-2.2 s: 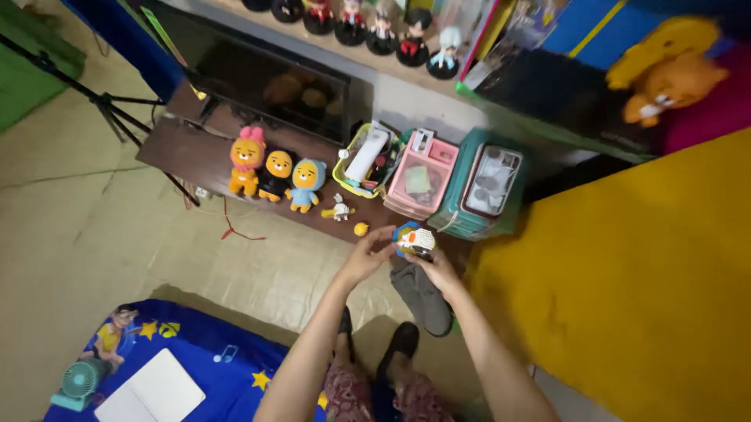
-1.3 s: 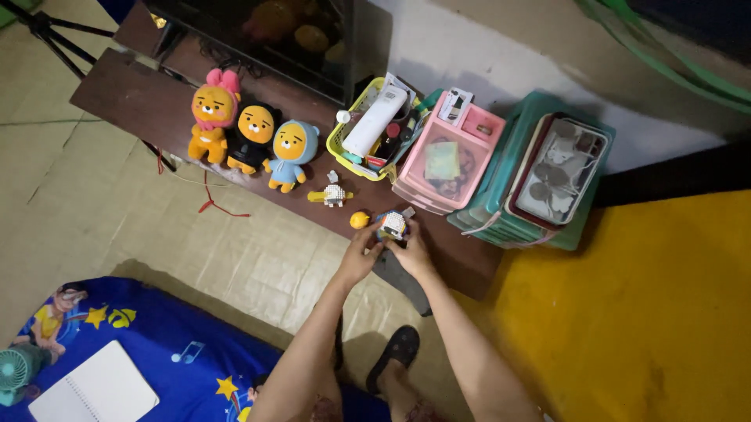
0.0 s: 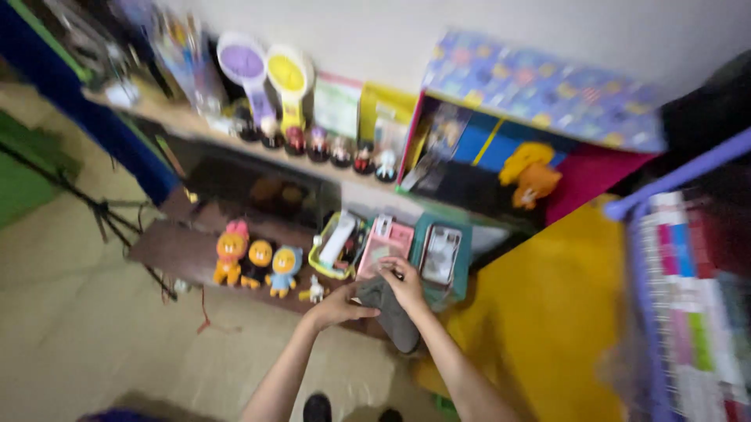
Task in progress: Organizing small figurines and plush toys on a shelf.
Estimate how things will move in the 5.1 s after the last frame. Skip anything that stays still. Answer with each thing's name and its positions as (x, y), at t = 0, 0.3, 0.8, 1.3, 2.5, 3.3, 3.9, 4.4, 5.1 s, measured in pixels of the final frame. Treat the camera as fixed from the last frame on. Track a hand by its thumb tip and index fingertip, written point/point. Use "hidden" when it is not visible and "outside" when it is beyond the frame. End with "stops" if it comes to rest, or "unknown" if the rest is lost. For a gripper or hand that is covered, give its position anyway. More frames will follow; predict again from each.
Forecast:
dark gray cloth: (392, 312) (439, 236) (533, 232) (555, 231) (529, 249) (377, 262) (376, 234) (387, 226) (416, 247)
orange bear figurine on black base: (535, 185) (535, 185) (535, 185) (562, 163) (420, 194) (363, 263) (370, 263) (373, 264) (363, 229)
left hand: (378, 314)/(379, 285) (427, 235)/(427, 214) (504, 177)/(503, 167) (551, 181)/(545, 160) (422, 212)/(420, 192) (380, 287)/(361, 243) (394, 292)/(358, 242) (396, 294)/(361, 235) (378, 261)/(352, 223)
right hand: (381, 269)/(380, 262) (461, 185)/(462, 176) (531, 219)/(575, 216) (550, 234)/(592, 226) (533, 242)/(562, 224) (373, 294)/(370, 244) (372, 245)/(373, 217) (382, 231)/(381, 202) (406, 227)/(401, 182)

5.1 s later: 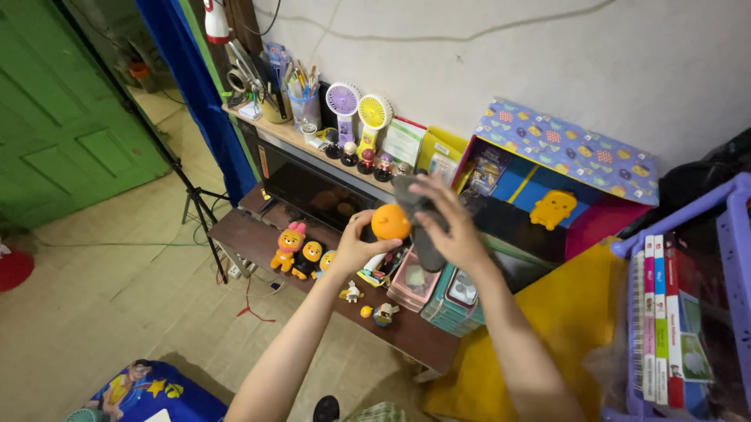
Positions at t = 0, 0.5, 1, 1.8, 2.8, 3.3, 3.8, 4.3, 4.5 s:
dark gray cloth: (422, 223) (409, 253) (467, 232) (435, 245) (432, 209) (409, 232) (409, 244) (404, 238) (411, 238)
orange bear figurine on black base: (391, 223) (391, 212) (377, 195) (404, 240) (383, 205) (382, 205) (372, 200) (392, 206) (399, 209)
left hand: (397, 245)/(384, 218) (402, 231)/(381, 201) (377, 203)/(382, 197) (410, 262)/(398, 226) (383, 219)/(383, 204) (389, 226)/(381, 207) (374, 219)/(367, 204) stops
right hand: (418, 210)/(420, 182) (423, 215)/(420, 207) (497, 210)/(491, 203) (408, 231)/(408, 214) (426, 214)/(428, 180) (418, 244)/(407, 223) (410, 271)/(389, 249) (412, 255)/(398, 236) (420, 252)/(406, 229)

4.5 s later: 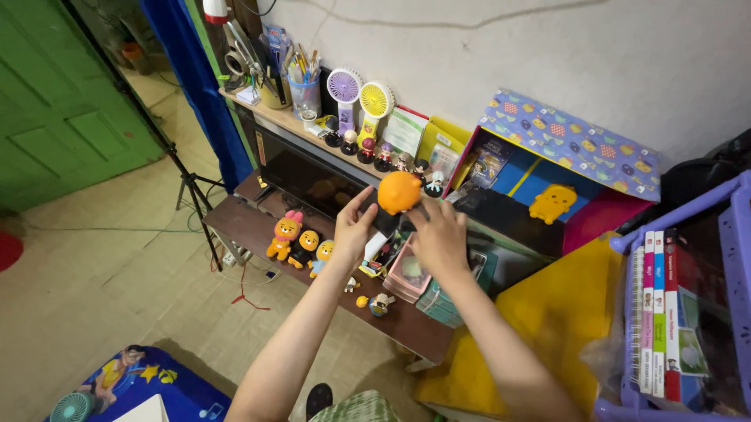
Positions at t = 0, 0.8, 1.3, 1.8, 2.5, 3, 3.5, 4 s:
dark gray cloth: (411, 223) (399, 235) (396, 241) (448, 259) (406, 277) (366, 312) (399, 294) (421, 271)
orange bear figurine on black base: (399, 193) (382, 205) (385, 206) (388, 207) (304, 217) (329, 272) (394, 242) (430, 233)
left hand: (376, 205)/(371, 186) (381, 235)/(367, 177) (368, 208)/(374, 192) (368, 205)/(375, 194) (282, 220)/(283, 211) (311, 272)/(310, 270) (367, 255)/(368, 252) (375, 267)/(378, 264)
right hand: (419, 237)/(406, 214) (414, 234)/(401, 217) (411, 251)/(392, 228) (395, 252)/(385, 230) (397, 262)/(388, 245) (335, 289)/(343, 248) (388, 261)/(397, 242) (422, 241)/(431, 233)

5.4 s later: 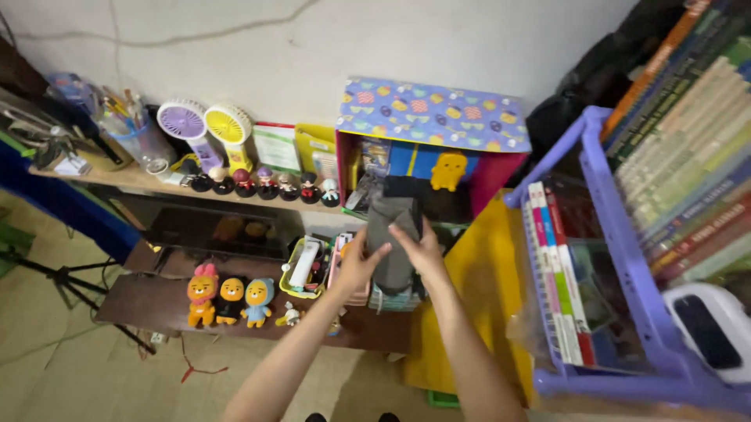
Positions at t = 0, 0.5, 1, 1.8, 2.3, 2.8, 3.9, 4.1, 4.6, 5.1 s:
dark gray cloth: (392, 240) (454, 216) (454, 215) (450, 196) (458, 126) (492, 67) (329, 80) (327, 106) (345, 81) (339, 101)
flat yellow character toy: (448, 171) (458, 165) (454, 168) (324, 232) (342, 194) (348, 170) (351, 181) stops
left hand: (389, 246)/(378, 222) (458, 167)/(467, 152) (450, 164)/(458, 155) (318, 201)/(320, 192) (347, 161)/(331, 112) (356, 114)/(335, 101) (346, 135)/(337, 121) (345, 135)/(337, 130) (342, 138)/(335, 124) (346, 141)/(338, 132)
right hand: (400, 222)/(406, 209) (452, 219)/(479, 207) (455, 215)/(485, 203) (447, 188)/(460, 173) (451, 113)/(491, 77) (472, 91)/(515, 41) (330, 103)/(347, 74) (334, 118)/(332, 93) (355, 101)/(358, 69) (354, 128)/(331, 85)

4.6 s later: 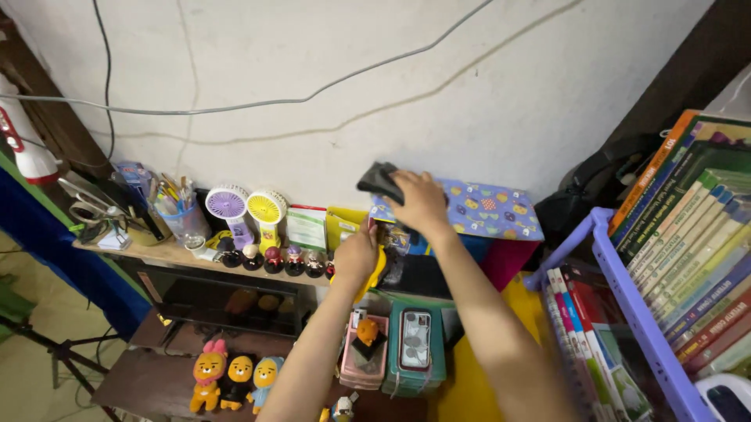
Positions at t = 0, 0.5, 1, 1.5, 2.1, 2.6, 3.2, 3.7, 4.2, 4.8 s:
dark gray cloth: (383, 183) (380, 200) (488, 201) (431, 265) (466, 248) (432, 247) (420, 254) (386, 251) (376, 270) (383, 278)
flat yellow character toy: (374, 270) (377, 270) (371, 274) (369, 273) (368, 271) (369, 269) (357, 276) (356, 260) (355, 262) (356, 266)
right hand: (390, 199)/(394, 174) (390, 222)/(374, 187) (490, 231)/(488, 199) (445, 263)/(445, 252) (486, 227)/(474, 207) (454, 224)/(441, 209) (447, 224)/(430, 211) (386, 237)/(400, 223) (377, 253)/(383, 239) (384, 267)/(390, 254)

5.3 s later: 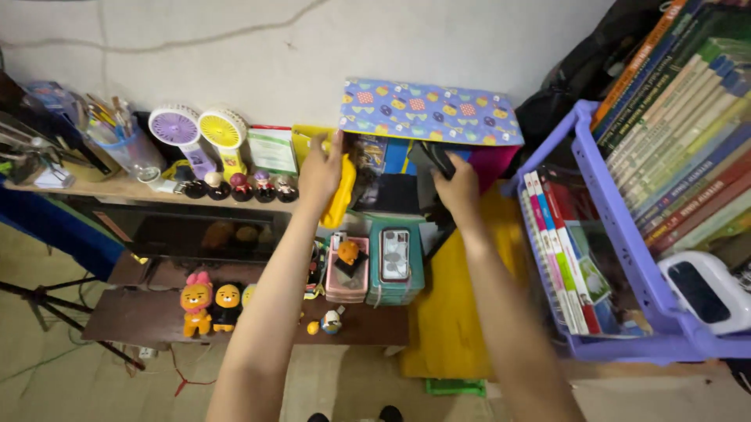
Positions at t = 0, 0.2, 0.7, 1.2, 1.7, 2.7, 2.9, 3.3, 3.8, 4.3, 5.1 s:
dark gray cloth: (431, 178) (424, 213) (410, 276) (422, 280) (416, 257) (492, 169) (492, 165) (469, 179) (485, 186) (487, 191) (457, 192)
flat yellow character toy: (340, 195) (336, 260) (363, 268) (399, 238) (422, 239) stops
left hand: (342, 139)/(328, 136) (329, 210)/(338, 227) (352, 277)/(345, 267) (389, 261)/(378, 256) (398, 255)/(394, 251) (503, 166)/(482, 133) (505, 154)/(499, 126) (480, 180)/(479, 157) (500, 166)/(494, 135) (507, 162)/(510, 142) (467, 194)/(466, 182)
right hand: (432, 169)/(438, 151) (426, 204)/(435, 189) (414, 266)/(423, 255) (426, 271)/(444, 269) (426, 254)/(432, 248) (500, 126)/(496, 118) (502, 125)/(496, 120) (507, 129)/(502, 126) (504, 120)/(500, 111) stops

